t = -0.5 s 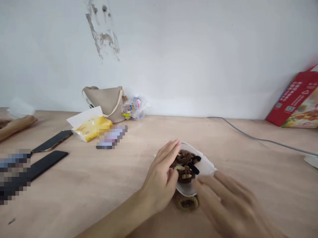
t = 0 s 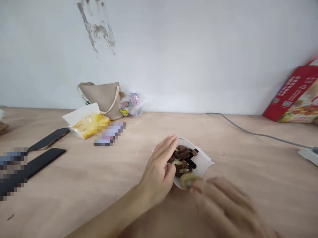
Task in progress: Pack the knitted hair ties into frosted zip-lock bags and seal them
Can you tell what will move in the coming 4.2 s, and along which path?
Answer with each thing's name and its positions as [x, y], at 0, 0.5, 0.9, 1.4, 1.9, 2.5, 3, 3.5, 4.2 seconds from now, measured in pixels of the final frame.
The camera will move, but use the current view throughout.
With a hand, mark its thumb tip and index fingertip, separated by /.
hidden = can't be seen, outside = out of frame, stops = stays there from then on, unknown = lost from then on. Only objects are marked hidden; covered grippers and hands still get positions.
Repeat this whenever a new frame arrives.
frosted zip-lock bag: [190, 162] [181, 158] [184, 159] [186, 159] [182, 154] [181, 153] [193, 178] [196, 162] [199, 186]
olive knitted hair tie: [191, 180] [174, 148] [174, 148] [174, 148] [174, 148] hidden hidden hidden hidden
olive knitted hair tie: [192, 185] [192, 185] [208, 192] [181, 176] [181, 176] [181, 176] hidden hidden hidden
olive knitted hair tie: [200, 192] [200, 192] [200, 192] [197, 205] [187, 155] [187, 155] [187, 155] [187, 155] hidden
left hand: [168, 163]/[180, 139] [162, 158]/[170, 134] [164, 160]/[172, 136] [165, 160]/[173, 135] [164, 155]/[172, 131] [163, 150]/[173, 127] [169, 148]/[172, 139] [168, 150]/[170, 154] [155, 153]/[162, 143]
right hand: [206, 202]/[190, 197] [204, 195]/[195, 196] [216, 205]/[204, 211] [204, 219]/[193, 221] [176, 198]/[167, 190] [193, 175]/[188, 154] [225, 162]/[216, 156] [231, 148]/[217, 141] [235, 195]/[228, 163]

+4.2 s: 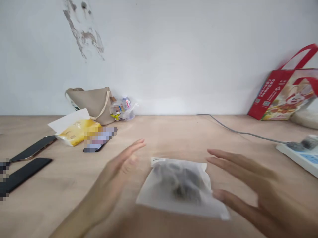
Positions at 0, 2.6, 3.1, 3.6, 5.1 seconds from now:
frosted zip-lock bag: [181, 187] [174, 167] stops
right hand: [212, 193]/[207, 163] [179, 178]/[172, 164] stops

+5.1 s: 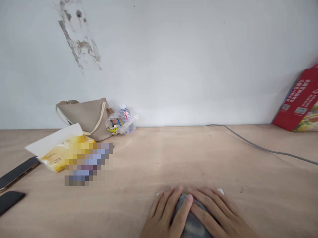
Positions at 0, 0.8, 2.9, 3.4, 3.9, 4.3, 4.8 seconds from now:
frosted zip-lock bag: [189, 213] [189, 214] hidden hidden outside [211, 232] [218, 223]

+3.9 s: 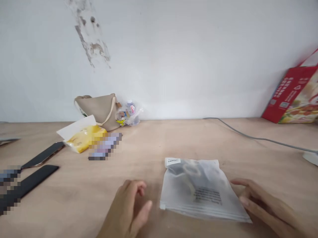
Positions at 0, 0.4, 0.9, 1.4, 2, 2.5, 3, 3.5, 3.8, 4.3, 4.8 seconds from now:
frosted zip-lock bag: [200, 189] [196, 182] [198, 170] [181, 141] [193, 147] [187, 142] [188, 151] [180, 147] [179, 145] [178, 145] [183, 151]
left hand: [148, 195]/[148, 191] [167, 166]/[164, 157] [163, 158]/[164, 160] [159, 140]/[162, 143] [170, 148]/[172, 146] [164, 148]/[168, 146] [165, 151]/[170, 151] [171, 165]/[170, 157] [165, 157]/[169, 160] [167, 160]/[174, 160] [162, 157]/[177, 148]

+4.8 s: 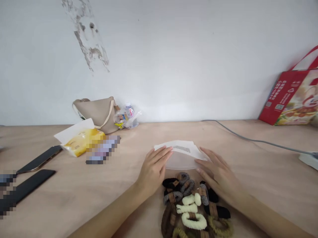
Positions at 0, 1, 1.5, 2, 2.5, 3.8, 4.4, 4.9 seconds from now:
frosted zip-lock bag: [181, 155] [186, 164] [182, 158] [182, 155] [178, 153] [182, 159] [185, 161] [185, 163]
grey knitted hair tie: [183, 178] [183, 178] [183, 178] [183, 178] [183, 178] hidden [170, 206] [180, 158]
left hand: [160, 161]/[175, 152] [163, 168]/[177, 153] [159, 162]/[170, 147] [161, 162]/[169, 144] [159, 159]/[165, 142] [161, 161]/[171, 147] [164, 167]/[178, 154] [165, 167]/[178, 152]
right hand: [201, 169]/[195, 161] [201, 194]/[188, 191] [194, 194]/[191, 198] [198, 190]/[184, 181] [196, 184]/[185, 182] [186, 193]/[186, 198] [176, 210]/[167, 206] [189, 190]/[181, 194]

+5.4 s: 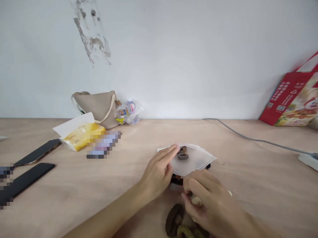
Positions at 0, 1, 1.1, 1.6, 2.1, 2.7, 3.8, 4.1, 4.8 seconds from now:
frosted zip-lock bag: [190, 159] [191, 165] [192, 165] [193, 168] [194, 169] [195, 169] [197, 172] [198, 174] [199, 174]
grey knitted hair tie: [188, 190] [185, 176] [185, 176] hidden hidden hidden hidden hidden hidden
cream knitted hair tie: hidden [205, 192] [200, 175] [184, 159] [184, 159] [184, 159] [184, 159] hidden hidden
cream knitted hair tie: [191, 201] [191, 201] [191, 201] [191, 201] [191, 201] [191, 182] [189, 178] stops
cream knitted hair tie: [199, 216] [199, 216] [199, 216] [199, 216] [198, 188] hidden [228, 196] [189, 164] [189, 164]
left hand: [168, 162]/[182, 147] [168, 169]/[181, 152] [169, 170]/[182, 152] [169, 171]/[183, 154] [169, 174]/[184, 156] [169, 174]/[183, 156] [171, 175]/[185, 157] stops
right hand: [190, 185]/[186, 192] [214, 201]/[206, 204] [213, 195]/[200, 192] [205, 197]/[189, 192] [211, 197]/[198, 189] [205, 192]/[196, 198] [225, 207]/[235, 221] [216, 201]/[201, 196] [215, 210]/[196, 198]

